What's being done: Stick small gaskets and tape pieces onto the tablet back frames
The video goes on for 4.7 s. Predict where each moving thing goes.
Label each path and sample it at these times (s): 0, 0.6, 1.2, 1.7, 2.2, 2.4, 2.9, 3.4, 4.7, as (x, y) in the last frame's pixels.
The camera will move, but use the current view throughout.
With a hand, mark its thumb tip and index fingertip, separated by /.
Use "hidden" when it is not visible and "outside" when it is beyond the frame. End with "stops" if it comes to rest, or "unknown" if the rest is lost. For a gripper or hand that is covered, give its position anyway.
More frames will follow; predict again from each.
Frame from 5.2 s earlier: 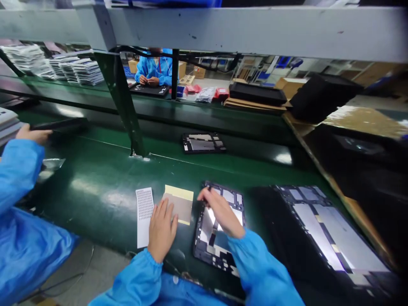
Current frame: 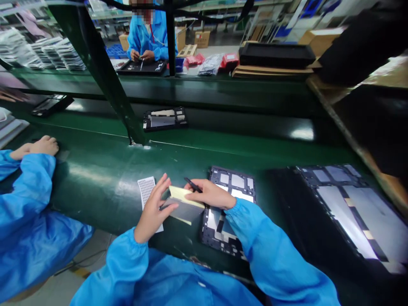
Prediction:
black tweezers: (193, 185) (187, 178) (187, 179) (250, 230) (250, 240) (251, 239) (248, 242) (220, 191) (274, 237)
left hand: (175, 203)/(169, 180) (180, 211)/(183, 203) (182, 211)/(184, 204) (211, 243)/(208, 232) (214, 244)/(213, 240) (215, 244)/(213, 240) (215, 244)/(214, 240) (190, 220)/(193, 208) (207, 235)/(208, 228)
right hand: (183, 196)/(182, 194) (179, 178)/(181, 183) (178, 181)/(181, 182) (243, 230)/(238, 228) (239, 242)/(234, 241) (240, 241)/(234, 242) (235, 245)/(231, 243) (208, 195)/(208, 192) (260, 237)/(261, 237)

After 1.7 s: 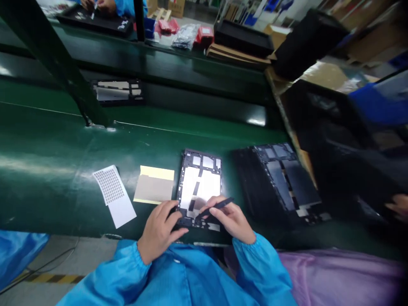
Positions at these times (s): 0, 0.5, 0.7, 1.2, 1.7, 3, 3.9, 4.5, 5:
black tweezers: (217, 207) (217, 214) (217, 214) (215, 217) (191, 174) (235, 209) (230, 223) (234, 233) (204, 199)
left hand: (184, 224)/(181, 214) (186, 224)/(185, 221) (187, 224)/(186, 221) (187, 224)/(186, 220) (163, 206)/(166, 194) (180, 217)/(181, 211) (193, 224)/(193, 213) (193, 223)/(193, 213) (111, 188)/(101, 176)
right hand: (211, 208)/(207, 207) (208, 218)/(204, 218) (208, 218)/(203, 219) (204, 221)/(201, 221) (180, 179)/(181, 176) (224, 211)/(225, 210) (217, 227)/(215, 227) (218, 230)/(217, 231) (195, 204)/(192, 201)

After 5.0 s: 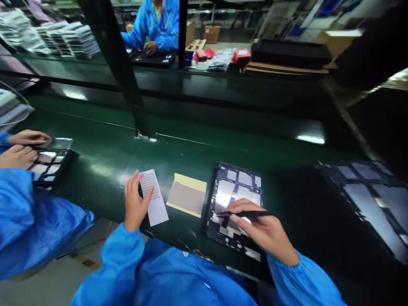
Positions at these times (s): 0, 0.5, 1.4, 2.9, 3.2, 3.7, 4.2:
black tweezers: (245, 214) (190, 195) (266, 239) (217, 251) (220, 252) (217, 252) (221, 256)
white sheet of small gaskets: (153, 196) (159, 222) (150, 200) (177, 235) (178, 235) (178, 236) (181, 238)
left hand: (152, 187)/(145, 175) (164, 206)/(165, 188) (155, 188)/(147, 172) (181, 218)/(186, 220) (183, 221)/(187, 221) (182, 221)/(186, 223) (184, 222)/(185, 225)
right hand: (233, 217)/(230, 213) (180, 201)/(178, 198) (253, 232)/(252, 233) (205, 247)/(195, 240) (205, 245)/(193, 238) (204, 248)/(193, 242) (210, 252)/(199, 246)

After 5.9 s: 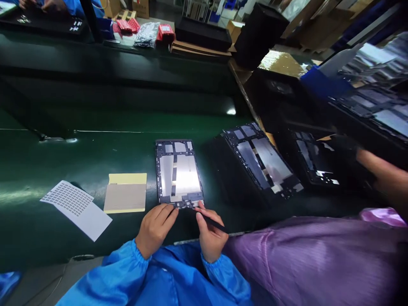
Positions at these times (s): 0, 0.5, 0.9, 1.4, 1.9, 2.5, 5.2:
black tablet back frame: (178, 173) (178, 173) (178, 173) (178, 173) (178, 173) (179, 173) (122, 105)
left hand: (173, 216)/(179, 212) (172, 215)/(179, 211) (172, 215)/(178, 211) (174, 216)/(181, 210) (180, 216)/(183, 211) (177, 220)/(181, 209) (123, 120)/(117, 117)
right hand: (200, 212)/(198, 209) (254, 156)/(229, 155) unknown

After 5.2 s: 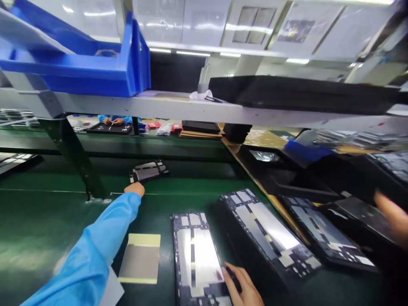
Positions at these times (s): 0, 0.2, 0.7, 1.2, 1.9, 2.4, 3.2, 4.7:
black tweezers: hidden (231, 275) (208, 258) (160, 231) (142, 229) (190, 244) (199, 255) (143, 228)
black tablet back frame: (149, 172) (140, 171) (140, 171) (140, 171) (140, 171) (140, 171) hidden hidden
small stack of tablet back frames: hidden (198, 262) (185, 246) (185, 236) stops
left hand: (150, 184)/(145, 182) (149, 208)/(149, 203) (174, 302)/(175, 264) (148, 279)/(147, 258) (146, 276)/(145, 258) (156, 281)/(155, 266) (175, 284)/(175, 272) (144, 272)/(143, 259)

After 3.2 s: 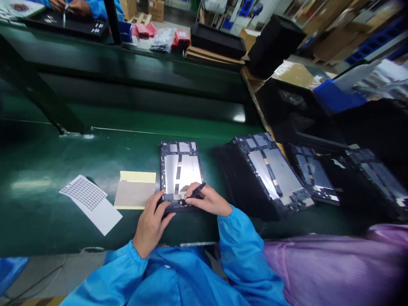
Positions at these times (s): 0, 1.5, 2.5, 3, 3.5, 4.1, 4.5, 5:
black tweezers: (196, 191) (134, 167) (210, 196) (210, 196) (210, 195) (214, 196) (172, 184) (122, 206)
white sheet of small gaskets: (91, 203) (91, 203) (91, 203) (91, 203) (91, 203) (91, 203) (94, 207) (100, 238)
left hand: (170, 211)/(170, 203) (139, 203)/(137, 194) (171, 211)/(168, 203) (171, 210)/(168, 203) (172, 211)/(169, 202) (172, 211)/(170, 203) (99, 203)/(89, 193) (103, 220)/(106, 214)
right hand: (186, 200)/(187, 198) (124, 176)/(129, 173) (200, 202)/(199, 200) (199, 201)/(196, 202) (199, 202)/(197, 202) (200, 202)/(200, 201) (159, 193)/(157, 190) (108, 214)/(101, 215)

